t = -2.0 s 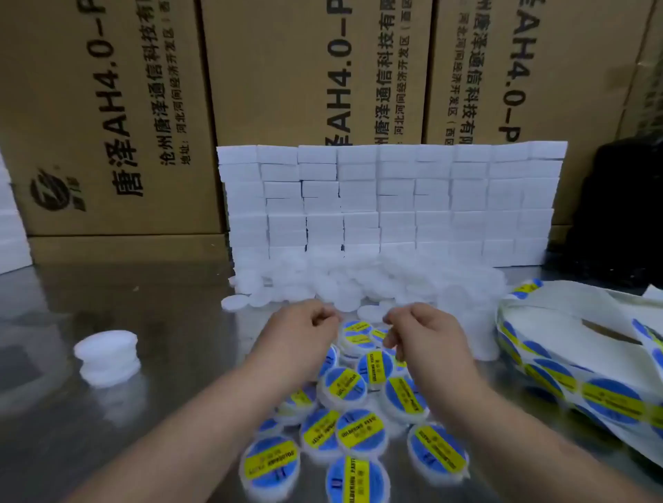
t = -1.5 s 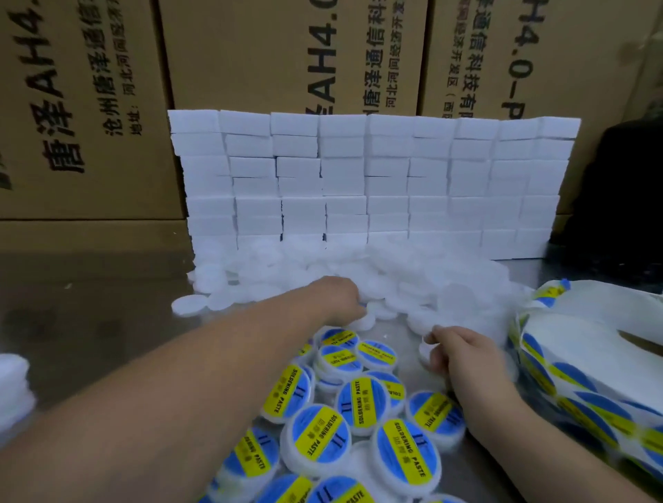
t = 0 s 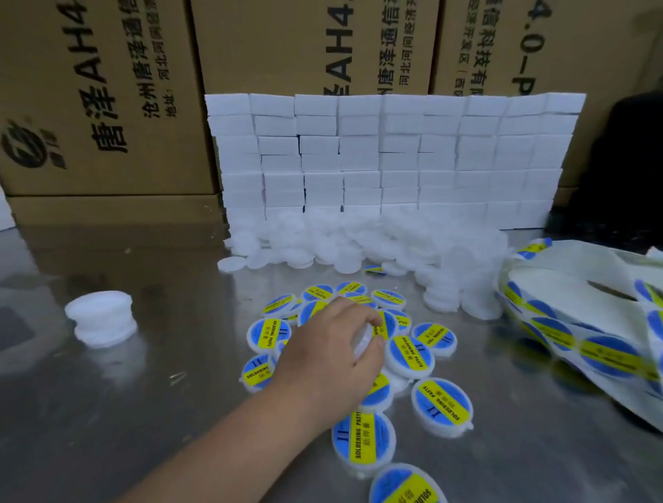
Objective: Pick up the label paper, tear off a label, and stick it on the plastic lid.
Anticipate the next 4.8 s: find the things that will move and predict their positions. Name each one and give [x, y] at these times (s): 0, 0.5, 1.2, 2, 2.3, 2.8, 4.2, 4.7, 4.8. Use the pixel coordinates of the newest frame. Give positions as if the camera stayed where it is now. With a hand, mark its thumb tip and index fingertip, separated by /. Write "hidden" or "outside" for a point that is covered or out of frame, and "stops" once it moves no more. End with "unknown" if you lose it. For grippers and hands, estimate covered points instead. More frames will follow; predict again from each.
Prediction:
label paper strip from roll: [590, 322] [545, 327] [415, 343] [432, 362] [409, 382] [406, 402] [422, 397] [418, 408] [416, 408]
white plastic lid: hidden hidden [346, 335] [356, 355] [339, 333] [344, 340] [312, 315] [326, 314] [332, 319]
round blue and yellow label: hidden hidden [395, 281] [402, 271] [379, 310] [379, 321] [370, 318] [360, 331] [358, 332]

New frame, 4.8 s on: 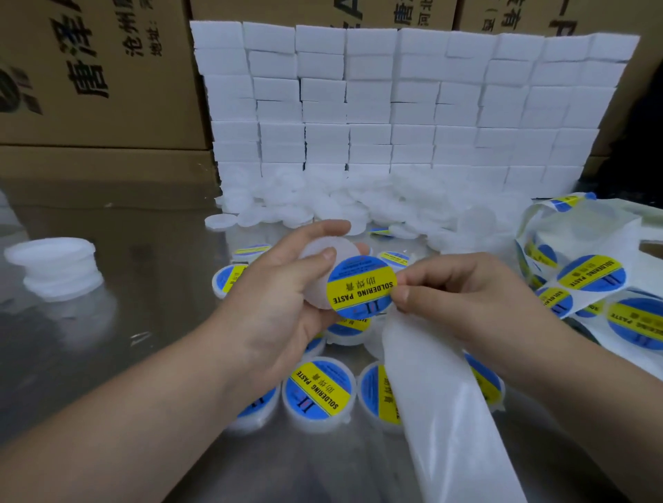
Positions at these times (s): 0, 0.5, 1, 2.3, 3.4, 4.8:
label paper strip from roll: [435, 384] [435, 389] [438, 393] [444, 382] [430, 391] [413, 345]
white plastic lid: [328, 270] [347, 280] [352, 285] [356, 278] [366, 298] [341, 322]
round blue and yellow label: [362, 286] [356, 288] [357, 288] [358, 278] [368, 298] hidden
left hand: [340, 252]/[360, 227] [370, 275]/[380, 240] [378, 285]/[390, 248] [371, 257]/[371, 237] [364, 252]/[381, 271] [325, 210]/[391, 226]
right hand: [375, 289]/[374, 299] [376, 293]/[373, 303] [384, 288]/[375, 300] [427, 234]/[395, 281] [392, 250]/[386, 305] [505, 214]/[468, 267]

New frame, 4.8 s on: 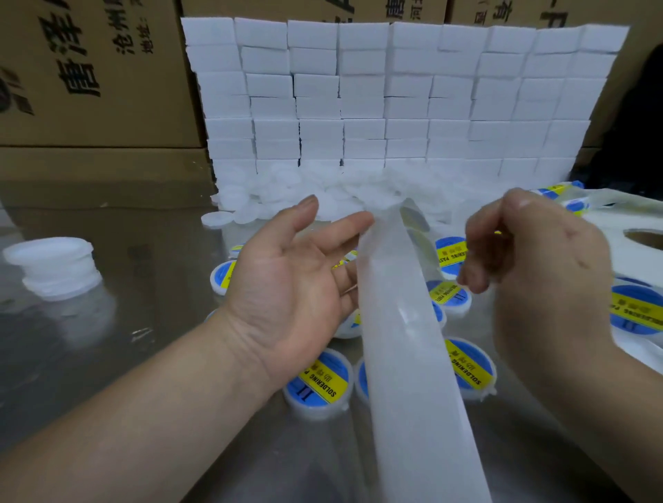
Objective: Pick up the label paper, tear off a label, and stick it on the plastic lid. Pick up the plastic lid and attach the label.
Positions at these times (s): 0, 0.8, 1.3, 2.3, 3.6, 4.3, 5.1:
label paper strip from roll: [406, 332] [436, 337] [430, 310] [436, 349] [424, 370] [436, 358] [441, 364]
white plastic lid: hidden hidden [353, 211] [299, 223] [351, 280] [283, 235] [306, 245]
round blue and yellow label: hidden [416, 228] [426, 226] [416, 226] [382, 265] [332, 209] [400, 226]
left hand: [319, 203]/[383, 218] [380, 241]/[390, 263] [348, 216]/[341, 209] [284, 192]/[293, 196] [397, 286]/[390, 270] [307, 203]/[314, 231] [322, 248]/[335, 236]
right hand: [493, 203]/[458, 256] [425, 278]/[384, 216] [434, 276]/[394, 224] [421, 260]/[394, 230] [392, 271]/[382, 285] [433, 241]/[429, 170] [410, 228]/[408, 253]

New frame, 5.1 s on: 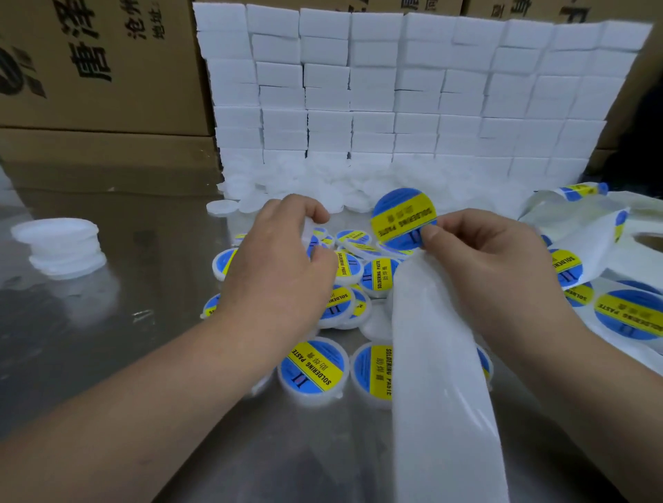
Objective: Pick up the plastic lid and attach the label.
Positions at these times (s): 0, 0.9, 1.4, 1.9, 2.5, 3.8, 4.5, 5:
label paper strip from roll: [437, 358] [427, 378] [431, 380] [434, 381] [436, 382] [409, 369] [398, 343] [387, 325]
white plastic lid: [308, 234] [349, 260] [353, 261] [356, 262] [364, 264] [353, 277] hidden hidden
round blue and yellow label: [403, 219] [355, 261] [358, 265] [359, 265] [368, 264] [354, 276] hidden hidden
left hand: [323, 238]/[337, 226] [360, 234]/[385, 215] [387, 269]/[389, 224] [385, 261]/[393, 226] [388, 261]/[413, 237] [350, 214]/[346, 251] [390, 231]/[408, 215] [365, 228]/[368, 208]
right hand: [413, 221]/[409, 245] [370, 263]/[361, 273] [377, 261]/[362, 276] [376, 263]/[370, 286] [378, 269]/[378, 290] [362, 257]/[372, 289] [392, 266]/[390, 212] [489, 212]/[456, 254]

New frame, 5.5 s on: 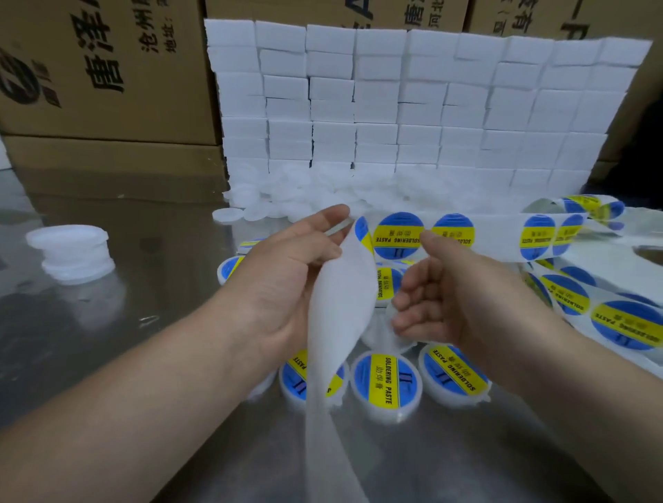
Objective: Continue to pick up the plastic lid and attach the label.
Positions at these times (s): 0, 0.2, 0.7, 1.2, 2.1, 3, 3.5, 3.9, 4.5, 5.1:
label paper strip from roll: [344, 296] [343, 274] [355, 321] [424, 373] [431, 314] [430, 326] [429, 358] [409, 358] [417, 371] [427, 380]
white plastic lid: hidden hidden hidden hidden hidden [309, 217] [355, 190] hidden hidden hidden
round blue and yellow label: [363, 233] [367, 223] [392, 247] [417, 270] [427, 287] [424, 287] [415, 272] [400, 249] [374, 258] [366, 280]
left hand: [345, 249]/[360, 208] [350, 240]/[360, 200] [352, 263]/[380, 248] [448, 330]/[451, 286] [307, 225]/[311, 189] [324, 202]/[303, 198] [368, 173]/[379, 167] [379, 256]/[390, 221] [401, 281]/[387, 241] [390, 294]/[365, 298]
right hand: [408, 234]/[399, 280] [413, 236]/[371, 269] [463, 220]/[433, 181] [405, 252]/[395, 246] [413, 275]/[398, 242] [412, 272]/[398, 235] [402, 252]/[399, 264] [387, 274]/[386, 251] [379, 272]/[368, 278] [379, 284]/[368, 285]

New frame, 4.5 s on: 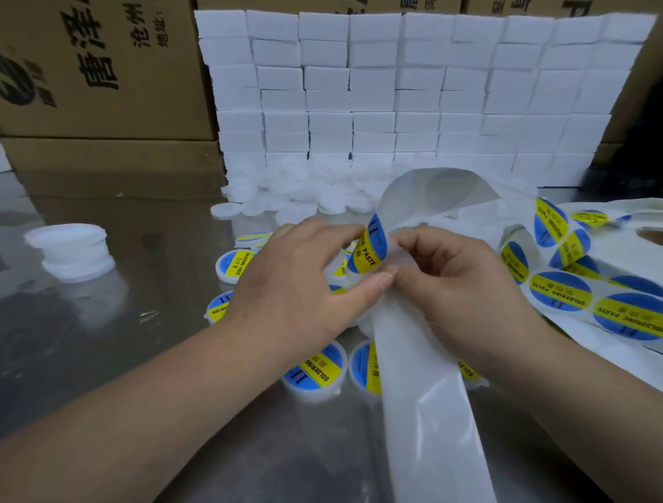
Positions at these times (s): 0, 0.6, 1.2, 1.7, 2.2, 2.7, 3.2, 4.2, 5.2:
label paper strip from roll: [414, 358] [424, 366] [421, 362] [419, 352] [447, 377] [444, 372] [437, 371] [430, 380] [442, 386]
white plastic lid: hidden hidden [333, 274] [275, 229] [277, 226] [298, 229] [316, 241] [343, 264] [341, 253]
round blue and yellow label: [369, 247] [361, 269] [366, 266] [328, 214] [354, 219] [379, 237] [360, 247] [349, 268] [343, 254]
left hand: [396, 269]/[382, 229] [386, 282]/[360, 287] [365, 258]/[378, 260] [315, 201]/[327, 220] [331, 204]/[311, 217] [374, 246]/[329, 208] [301, 204]/[330, 192] [369, 258]/[377, 225] [365, 233]/[365, 203]
right hand: [375, 261]/[363, 267] [375, 273]/[363, 274] [380, 265]/[383, 241] [396, 258]/[388, 226] [422, 259]/[375, 256] [396, 235]/[393, 250] [379, 245]/[373, 260] [369, 258]/[369, 285] [360, 243]/[401, 285]

